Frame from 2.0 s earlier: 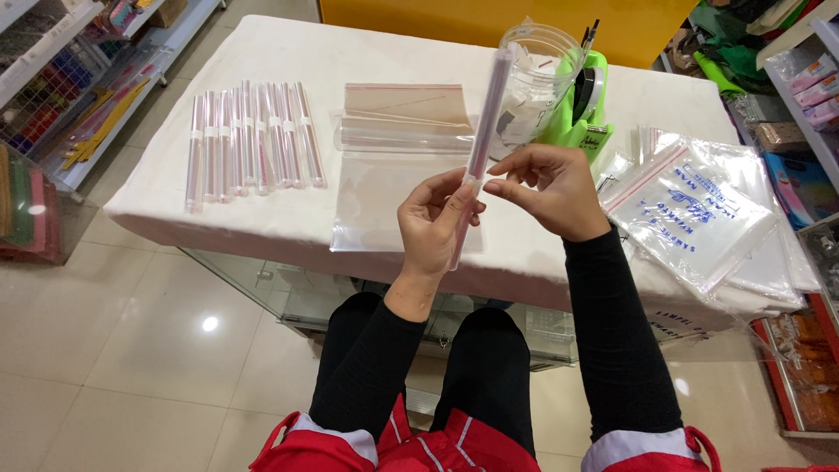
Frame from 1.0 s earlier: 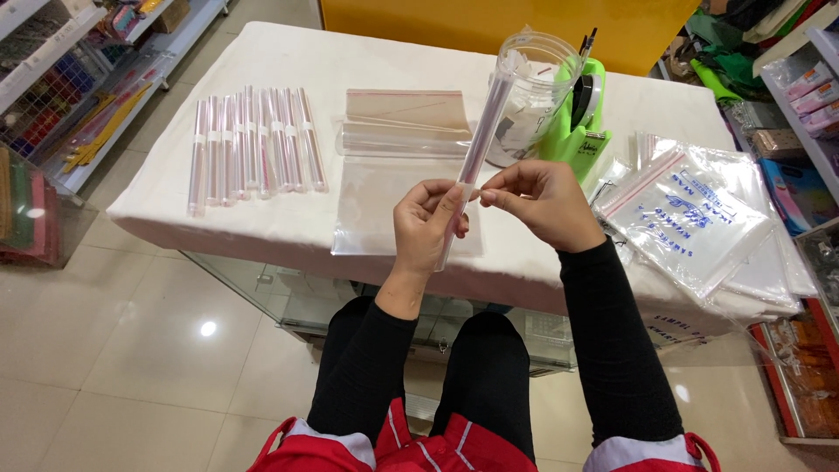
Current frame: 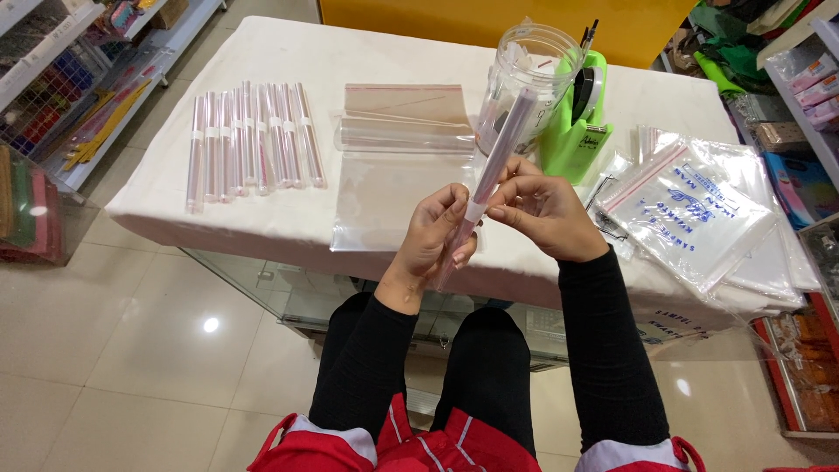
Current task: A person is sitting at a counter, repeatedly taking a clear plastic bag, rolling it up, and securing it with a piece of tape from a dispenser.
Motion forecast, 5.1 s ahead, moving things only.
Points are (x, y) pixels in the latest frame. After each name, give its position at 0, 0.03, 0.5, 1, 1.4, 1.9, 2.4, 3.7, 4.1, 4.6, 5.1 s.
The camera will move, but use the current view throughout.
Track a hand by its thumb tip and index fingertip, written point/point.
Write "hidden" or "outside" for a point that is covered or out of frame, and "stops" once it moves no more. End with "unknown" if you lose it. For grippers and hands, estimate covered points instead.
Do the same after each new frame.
rolled clear plastic bag with white band: (481, 195) (481, 196) (480, 201) (491, 214) (504, 209) (487, 206) (327, 126) (318, 126) stops
clear plastic bag with red seal strip: (405, 174) (405, 174) (405, 174) (405, 174) (405, 174) (405, 174) (405, 174) (417, 170) (425, 160) (416, 163) (408, 171)
left hand: (465, 198)/(467, 206) (464, 198)/(466, 206) (467, 205)/(479, 216) (479, 214)/(493, 227) (481, 237)/(487, 233) (458, 238)/(468, 242) (331, 143)/(315, 131) (364, 127)/(347, 113) (367, 71)/(336, 67) (335, 130)/(336, 131) (382, 202)/(382, 195)
right hand: (487, 212)/(488, 209) (486, 213)/(487, 209) (478, 219)/(481, 215) (486, 224)/(471, 200) (495, 215)/(497, 210) (483, 203)/(479, 197) (501, 231)/(507, 214) (452, 266)/(451, 240) (456, 260)/(454, 234) (452, 256)/(451, 237) (453, 240)/(451, 239)

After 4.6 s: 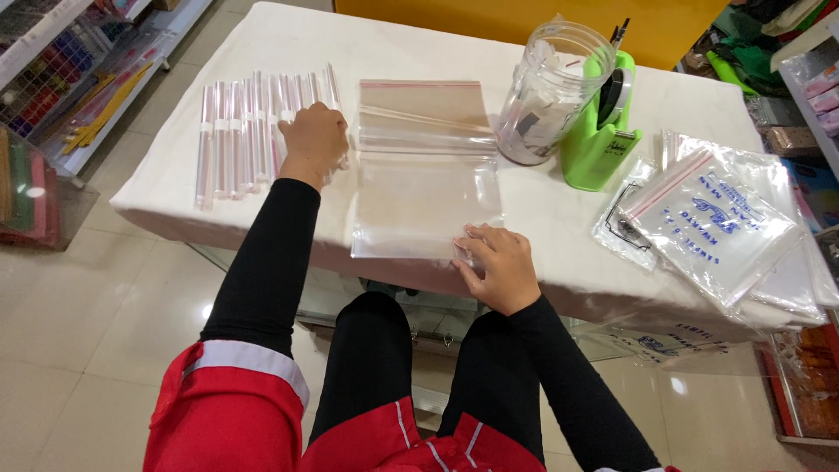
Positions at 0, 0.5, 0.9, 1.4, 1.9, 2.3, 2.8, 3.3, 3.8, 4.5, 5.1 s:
clear plastic bag with red seal strip: (426, 174) (419, 181) (416, 196) stops
left hand: (339, 129)/(340, 129) (387, 210)/(388, 203) (407, 274)/(409, 266) (408, 258)/(409, 253) (411, 251)/(405, 246) (411, 253)/(411, 240) (408, 250)/(404, 251) (410, 252)/(401, 252) stops
right hand: (457, 266)/(457, 246) (459, 249)/(457, 248) (462, 260)/(462, 254) (468, 240)/(459, 226) (452, 257)/(455, 252) (453, 257)/(455, 254) (458, 235)/(452, 226) (447, 258)/(450, 252) (450, 241)/(450, 240) (443, 257)/(445, 252) (445, 247)/(450, 245)

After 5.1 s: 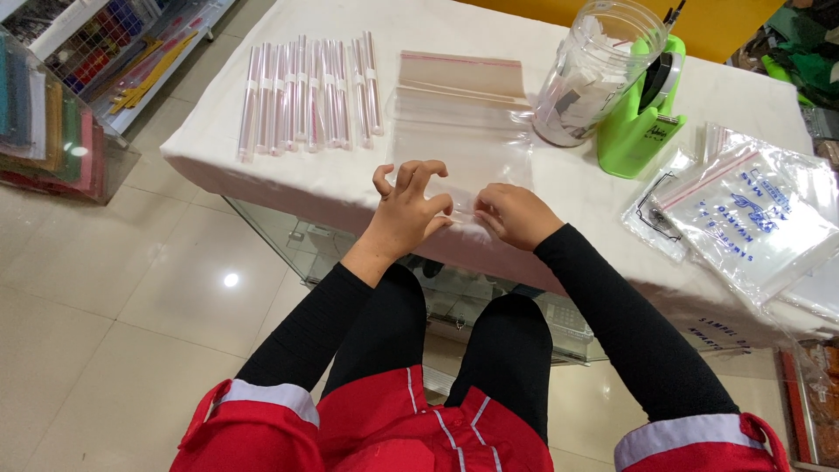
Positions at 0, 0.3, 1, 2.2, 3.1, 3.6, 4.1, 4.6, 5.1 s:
clear plastic bag with red seal strip: (463, 146) (463, 145) (463, 146) (462, 145) (465, 115) (491, 13) (483, 28) (478, 242) (498, 234)
left hand: (446, 220)/(440, 210) (450, 212)/(443, 213) (450, 219)/(444, 216) (442, 170)/(450, 171) (476, 163)/(476, 146) (474, 195)/(464, 168) (460, 112)/(418, 93) (434, 241)/(404, 192) (440, 231)/(446, 223)
right hand: (479, 214)/(483, 213) (488, 206)/(481, 208) (475, 220)/(482, 220) (491, 194)/(479, 177) (543, 43)/(525, 44) outside outside (552, 266)/(557, 243) (577, 228)/(600, 196)

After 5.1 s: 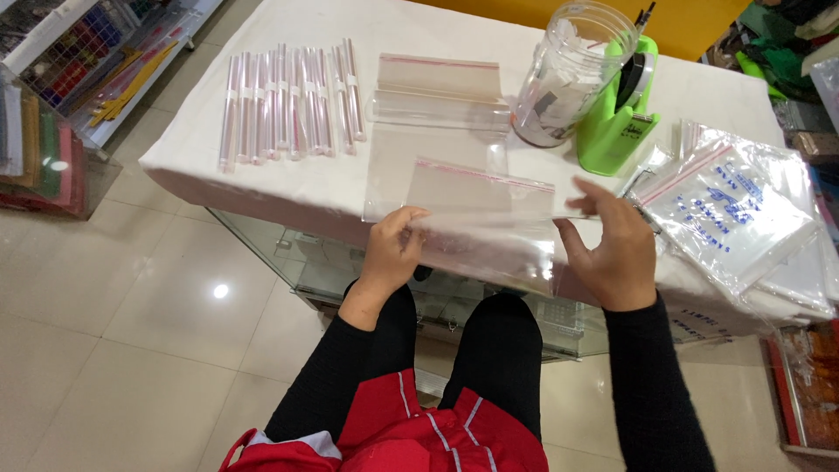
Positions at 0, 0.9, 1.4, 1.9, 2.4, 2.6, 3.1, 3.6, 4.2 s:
clear plastic bag with red seal strip: (482, 226) (477, 225) (473, 224) (543, 217) (508, 212) (522, 204) (548, 206) (526, 227) (493, 199)
left hand: (426, 225)/(432, 217) (410, 205)/(404, 207) (468, 269)/(474, 262) (508, 181)/(511, 187) (525, 191)/(526, 171) (471, 176)/(472, 157) (486, 126)/(488, 124) (508, 260)/(514, 207) (465, 245)/(470, 247)
right hand: (556, 216)/(575, 184) (527, 284)/(529, 287) (536, 275)/(536, 276) (584, 213)/(590, 208) (570, 192)/(567, 185) (618, 179)/(619, 173) (653, 214)/(627, 184) (570, 230)/(564, 231) (562, 203)/(589, 193)

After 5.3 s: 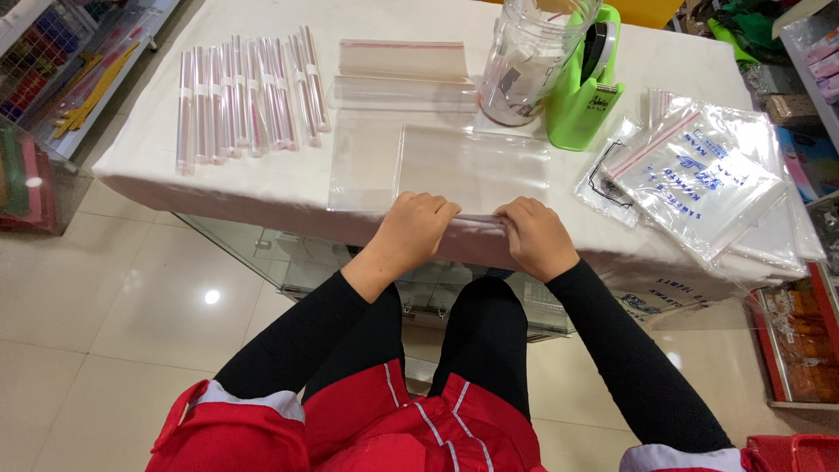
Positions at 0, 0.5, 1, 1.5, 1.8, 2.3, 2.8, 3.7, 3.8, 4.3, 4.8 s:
left hand: (443, 222)/(454, 214) (459, 221)/(463, 218) (460, 214)/(461, 212) (462, 216)/(463, 208) (463, 218)/(462, 210) (464, 202)/(460, 197) (461, 192)/(460, 190) (463, 187)/(464, 178) (461, 183)/(460, 177) (461, 180)/(458, 167) (457, 172)/(457, 158)
right hand: (506, 220)/(498, 217) (498, 217)/(489, 206) (496, 219)/(490, 214) (496, 214)/(493, 208) (495, 218)/(491, 208) (497, 211)/(497, 203) (488, 212)/(496, 196) (500, 193)/(503, 187) (496, 204)/(502, 188) (493, 195)/(503, 178) (504, 170)/(505, 168)

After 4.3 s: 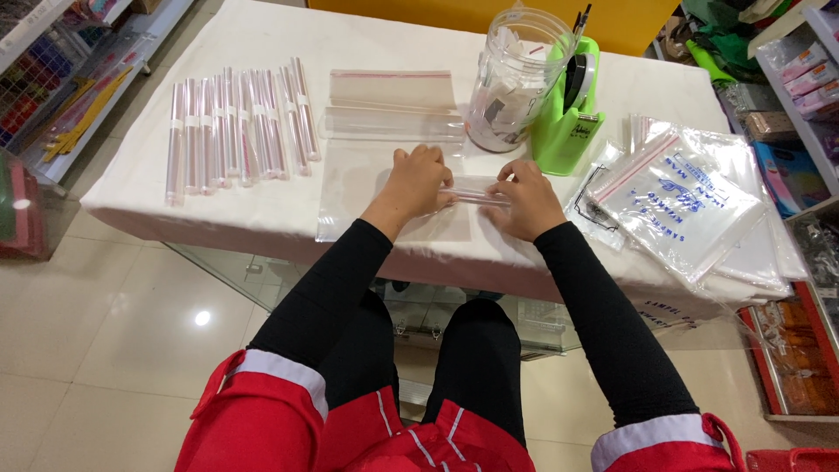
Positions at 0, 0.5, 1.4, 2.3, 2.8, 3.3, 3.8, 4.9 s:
clear plastic bag with red seal strip: (475, 191) (471, 187) (462, 180) (440, 264) (457, 243) (429, 226) (425, 226) (463, 204)
left hand: (453, 197)/(450, 184) (449, 189)/(449, 175) (443, 176)/(442, 172) (432, 233)/(446, 219) (448, 203)/(467, 190) (409, 175)/(423, 166) (404, 181)/(417, 172) (455, 163)/(487, 164)
right hand: (484, 210)/(493, 194) (494, 186)/(496, 184) (484, 184)/(487, 176) (455, 296)/(440, 299) (484, 289)/(463, 274) (455, 454)/(496, 445) (428, 439)/(478, 428) (566, 299)/(538, 343)

